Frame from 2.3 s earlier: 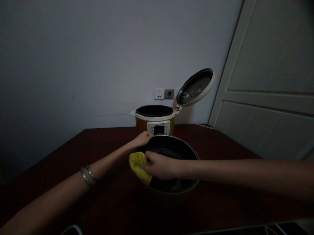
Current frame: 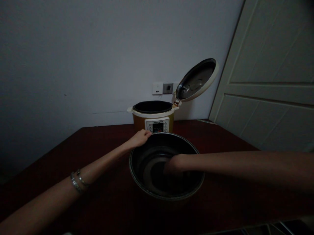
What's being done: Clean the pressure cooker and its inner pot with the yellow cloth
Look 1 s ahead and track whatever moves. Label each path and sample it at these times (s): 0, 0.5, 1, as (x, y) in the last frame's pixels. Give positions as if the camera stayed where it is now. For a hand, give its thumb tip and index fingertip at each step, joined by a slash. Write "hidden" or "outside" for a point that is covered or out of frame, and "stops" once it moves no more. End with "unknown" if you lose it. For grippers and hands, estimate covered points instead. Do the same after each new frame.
yellow cloth: hidden (146, 156) (157, 186)

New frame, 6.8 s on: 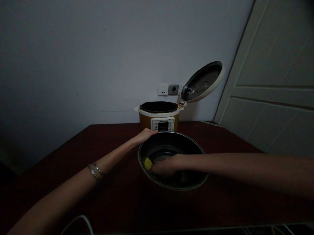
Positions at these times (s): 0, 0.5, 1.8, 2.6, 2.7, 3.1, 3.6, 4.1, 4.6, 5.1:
gold inner pot: (173, 164) (173, 164) (174, 173) (174, 172) (174, 171) (173, 169) (172, 169) (176, 177) (180, 161) (173, 162)
yellow cloth: (175, 172) (176, 180) (175, 129) (212, 124) (213, 126) (221, 135) (231, 146) (238, 145) (215, 132) (195, 152)
left hand: (160, 132)/(158, 138) (161, 132)/(158, 139) (177, 136)/(176, 126) (189, 185)/(177, 169) (191, 189)/(177, 173) (188, 194)/(172, 187) (185, 192)/(169, 187) (177, 163)/(162, 167) (169, 134)/(155, 149) (170, 132)/(157, 147)

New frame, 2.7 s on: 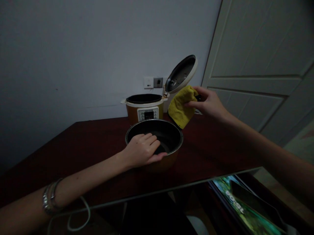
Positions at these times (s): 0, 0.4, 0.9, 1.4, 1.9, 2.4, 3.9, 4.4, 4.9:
gold inner pot: (155, 146) (155, 146) (154, 146) (155, 148) (157, 134) (152, 136) (155, 134) (160, 134) (150, 149)
yellow cloth: (183, 106) (187, 112) (194, 119) (198, 118) (183, 110) (163, 121) (185, 108) (132, 140) (155, 115)
left hand: (166, 154)/(157, 147) (165, 160)/(154, 158) (162, 158)/(151, 158) (153, 135)/(143, 141) (145, 111)/(135, 126) (146, 110)/(137, 125) (131, 105)/(123, 123) (131, 127)/(127, 140) (122, 136)/(122, 151)
right hand: (184, 105)/(184, 94) (189, 111)/(190, 97) (196, 118)/(199, 106) (200, 118)/(204, 106) (181, 116)/(182, 110) (163, 133)/(157, 120) (181, 104)/(182, 102) (140, 149)/(131, 136) (154, 121)/(150, 110)

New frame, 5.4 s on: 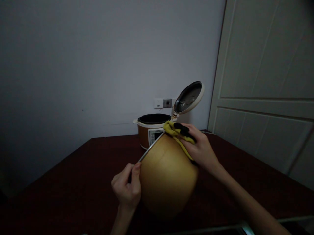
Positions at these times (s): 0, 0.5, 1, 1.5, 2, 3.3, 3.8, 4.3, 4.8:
gold inner pot: (167, 175) (167, 171) (163, 175) (171, 178) (175, 179) (161, 176) (163, 176) (162, 176) (158, 177)
yellow cloth: (180, 135) (156, 161) (179, 138) (180, 128) (178, 120) (158, 156) (181, 130) (185, 134) (164, 154)
left hand: (137, 165)/(138, 178) (136, 166)/(139, 177) (132, 167)/(134, 173) (125, 167)/(130, 177) (120, 164)/(130, 167) (131, 161)/(130, 178) (121, 164)/(121, 185) (115, 165)/(115, 186) (124, 163)/(127, 177)
right hand: (181, 139)/(174, 129) (173, 170)/(154, 158) (176, 140)/(175, 136) (179, 121)/(174, 121) (172, 115)/(170, 114) (162, 174)/(147, 161) (180, 136)/(175, 129) (186, 139)/(179, 128) (171, 170)/(157, 154)

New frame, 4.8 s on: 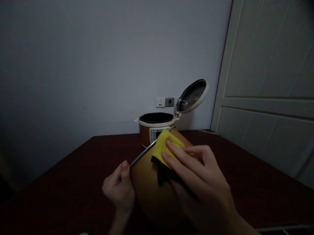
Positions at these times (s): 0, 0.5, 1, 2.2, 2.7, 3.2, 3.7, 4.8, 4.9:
gold inner pot: (159, 178) (163, 178) (159, 176) (167, 165) (172, 158) (169, 158) (162, 160) (169, 160) (168, 160)
yellow cloth: (167, 154) (169, 162) (171, 143) (191, 129) (190, 123) (173, 131) (170, 148) (161, 158) (164, 155)
left hand: (125, 163)/(128, 177) (134, 161)/(134, 179) (125, 160)/(125, 178) (121, 155)/(126, 169) (125, 134)/(134, 140) (150, 124)/(144, 139) (141, 132)/(137, 146) (135, 137)/(131, 153) (135, 137)/(131, 153)
right hand: (174, 171)/(160, 154) (180, 171)/(162, 166) (177, 156)/(165, 147) (180, 124)/(176, 121) (175, 121)/(176, 113) (165, 127)/(165, 118) (165, 148)/(163, 130) (162, 168)/(146, 151) (165, 167)/(148, 150)

